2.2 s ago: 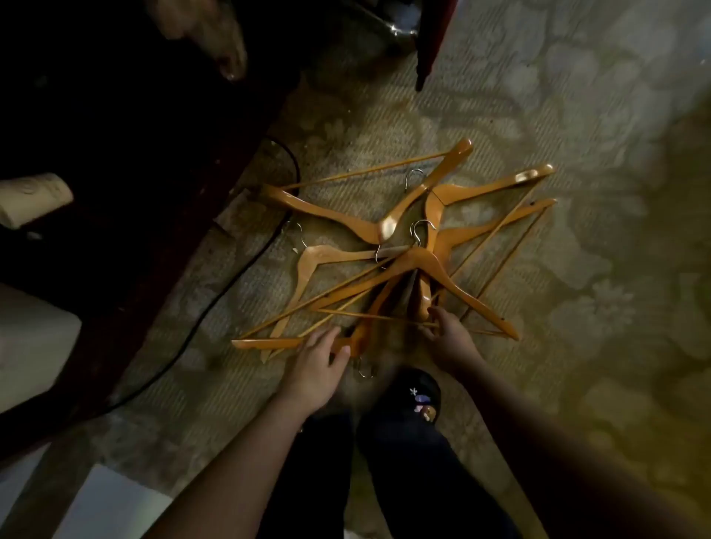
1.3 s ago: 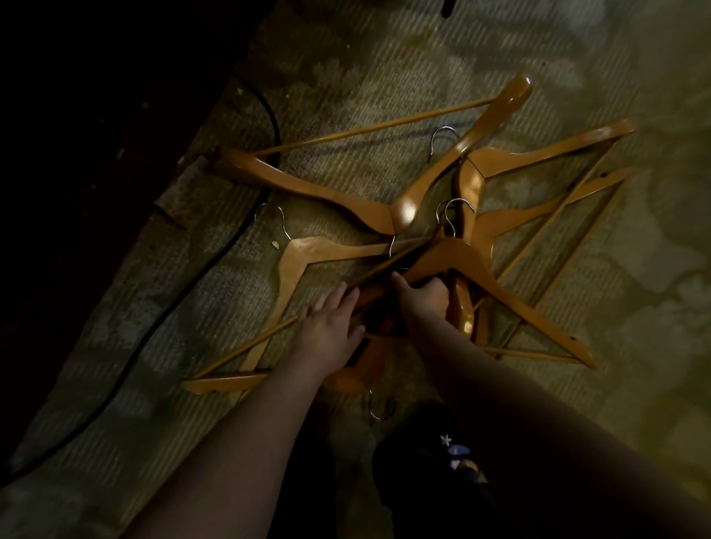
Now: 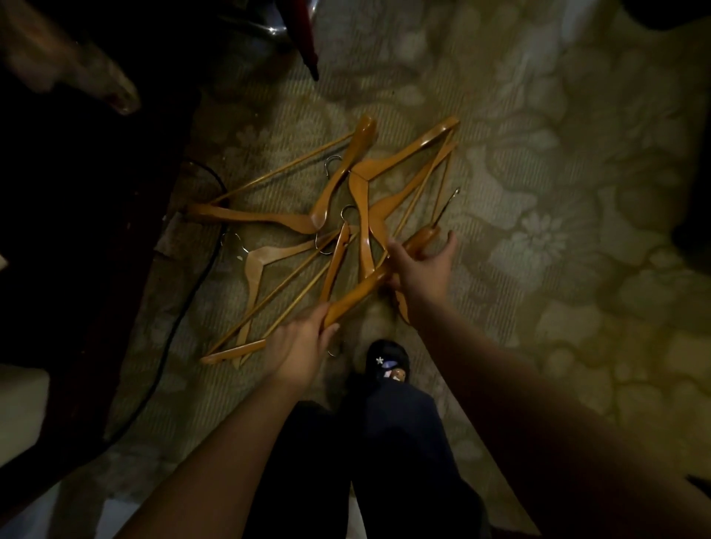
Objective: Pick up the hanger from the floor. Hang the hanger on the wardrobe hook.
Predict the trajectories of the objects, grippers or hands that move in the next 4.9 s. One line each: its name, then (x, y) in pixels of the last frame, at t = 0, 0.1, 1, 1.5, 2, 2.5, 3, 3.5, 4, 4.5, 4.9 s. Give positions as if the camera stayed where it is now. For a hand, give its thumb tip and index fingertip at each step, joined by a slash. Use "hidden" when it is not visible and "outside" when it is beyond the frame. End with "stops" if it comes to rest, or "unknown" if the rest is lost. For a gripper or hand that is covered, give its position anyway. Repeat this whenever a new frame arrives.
wooden hanger: (409, 247) (412, 243) (406, 258) (408, 264) (404, 264) (402, 272) (426, 266) hidden hidden hidden hidden
wooden hanger: (327, 296) (327, 296) (327, 296) (327, 296) (324, 318) (305, 318) (125, 365) hidden hidden hidden hidden
left hand: (336, 317)/(334, 302) (340, 316)/(337, 297) (325, 326)/(312, 306) (319, 322)/(309, 306) (332, 326)/(312, 305) (317, 323)/(310, 316) (184, 282)/(244, 319) unknown
right hand: (388, 248)/(447, 229) (391, 241)/(439, 217) (400, 269)/(417, 260) (401, 275)/(413, 264) (397, 275)/(414, 267) (396, 287)/(406, 268) (417, 292)/(404, 276) unknown

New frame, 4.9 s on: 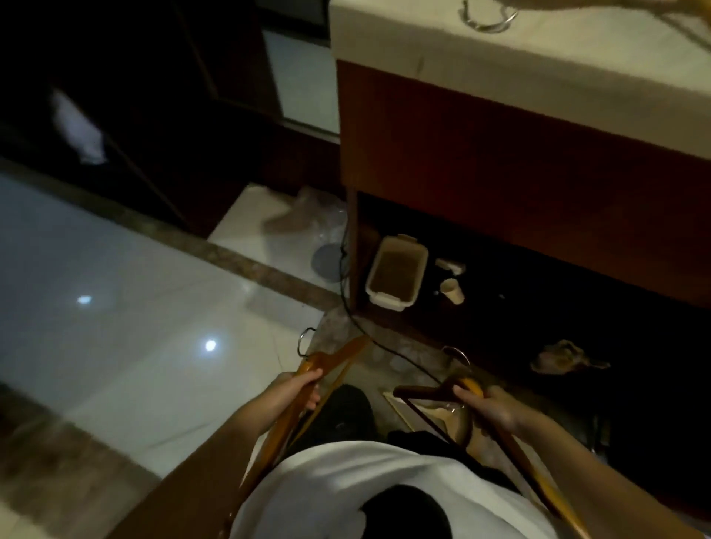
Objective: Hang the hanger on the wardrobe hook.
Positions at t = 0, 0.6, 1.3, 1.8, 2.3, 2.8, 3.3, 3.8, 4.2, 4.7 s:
wooden hanger: (461, 391) (450, 419) (215, 414) (112, 348) (111, 269) outside outside outside outside outside
wooden hanger: (315, 366) (278, 536) outside outside outside outside outside outside outside outside
left hand: (321, 373)/(323, 392) (290, 536)/outside outside (86, 538)/outside outside outside outside outside outside outside
right hand: (451, 384)/(464, 403) (445, 420)/(465, 432) (225, 417)/(244, 420) (133, 356)/(153, 356) (143, 285)/(144, 280) outside outside outside outside outside

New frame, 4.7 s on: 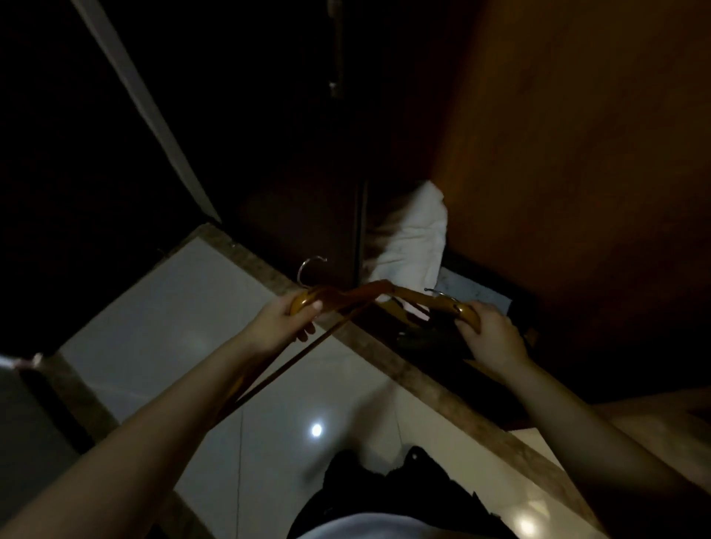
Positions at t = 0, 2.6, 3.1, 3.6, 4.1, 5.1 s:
wooden hanger: (455, 310) hidden hidden outside stops
wooden hanger: (313, 300) hidden hidden outside outside (701, 115)

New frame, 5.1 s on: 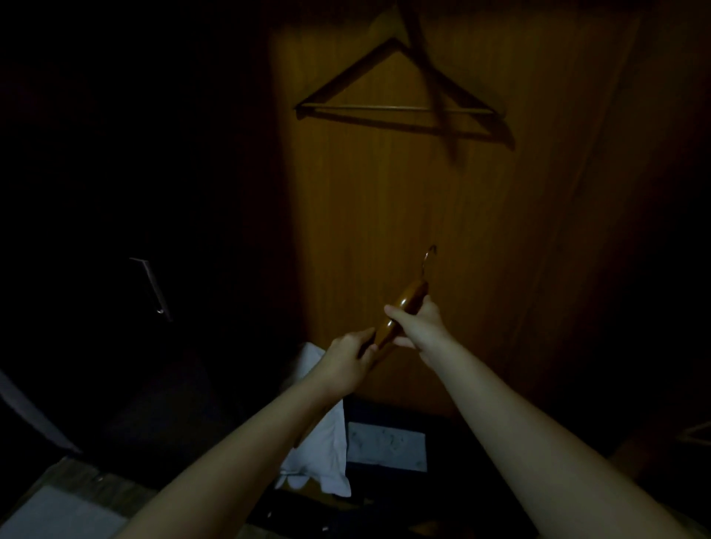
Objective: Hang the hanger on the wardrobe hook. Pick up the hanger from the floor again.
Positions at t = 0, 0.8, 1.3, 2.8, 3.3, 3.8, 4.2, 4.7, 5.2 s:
wooden hanger: (408, 304) (421, 197) (427, 97) (383, 19) (385, 12) (385, 12) (385, 12) hidden hidden
left hand: (379, 342)/(390, 342) (395, 229)/(392, 176) (388, 137)/(398, 82) (364, 50)/(360, 28) (366, 55)/(351, 21) (406, 185)/(409, 162) (416, 354)/(419, 348) outside outside
right hand: (384, 309)/(408, 295) (442, 206)/(436, 196) (439, 120)/(452, 65) (397, 42)/(404, 8) (403, 43)/(413, 7) (425, 192)/(424, 177) (459, 356)/(453, 350) outside outside

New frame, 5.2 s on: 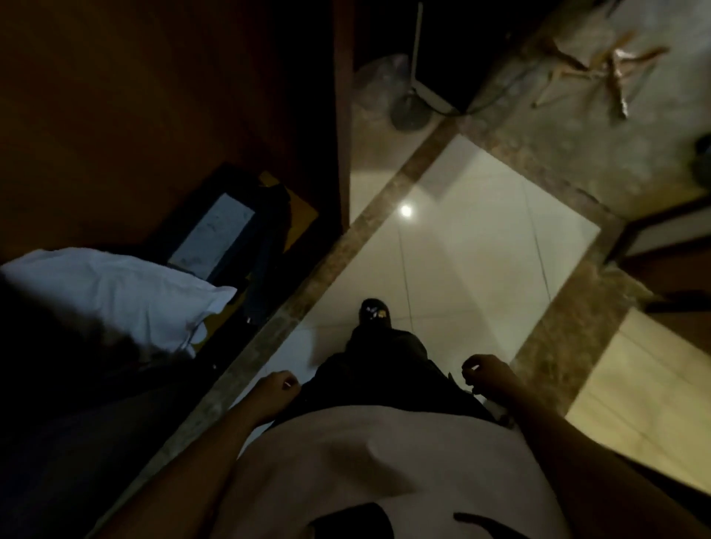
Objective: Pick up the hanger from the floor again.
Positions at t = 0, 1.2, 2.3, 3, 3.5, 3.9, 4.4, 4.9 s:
left hand: (298, 385)/(298, 390) (484, 252)/(476, 257) (629, 71)/(629, 74) outside outside outside outside (668, 39)/(658, 43)
right hand: (462, 372)/(462, 373) (665, 230)/(650, 233) outside outside outside outside outside (684, 54)/(678, 61)

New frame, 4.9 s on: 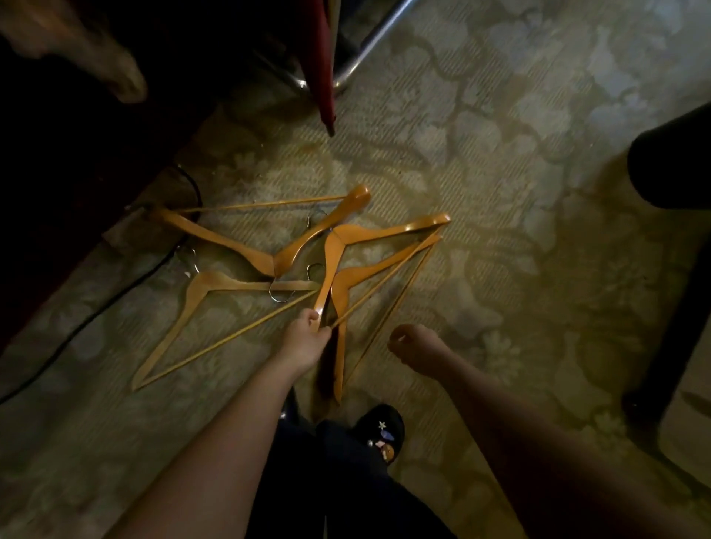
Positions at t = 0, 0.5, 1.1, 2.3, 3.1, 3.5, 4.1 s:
wide-shouldered wooden hanger: (339, 237) (339, 237) (340, 247) (400, 276) (435, 283) (406, 235) (355, 212)
left hand: (330, 324)/(324, 312) (324, 320)/(307, 301) (329, 322)/(321, 310) (346, 334)/(344, 310) (378, 324)/(377, 315) (372, 293)/(375, 291) (321, 275)/(313, 274)
right hand: (388, 341)/(388, 341) (362, 303)/(374, 299) (368, 299)/(367, 297) (376, 282)/(389, 287) (408, 289)/(420, 285) (385, 257)/(396, 252) (369, 289)/(374, 285)

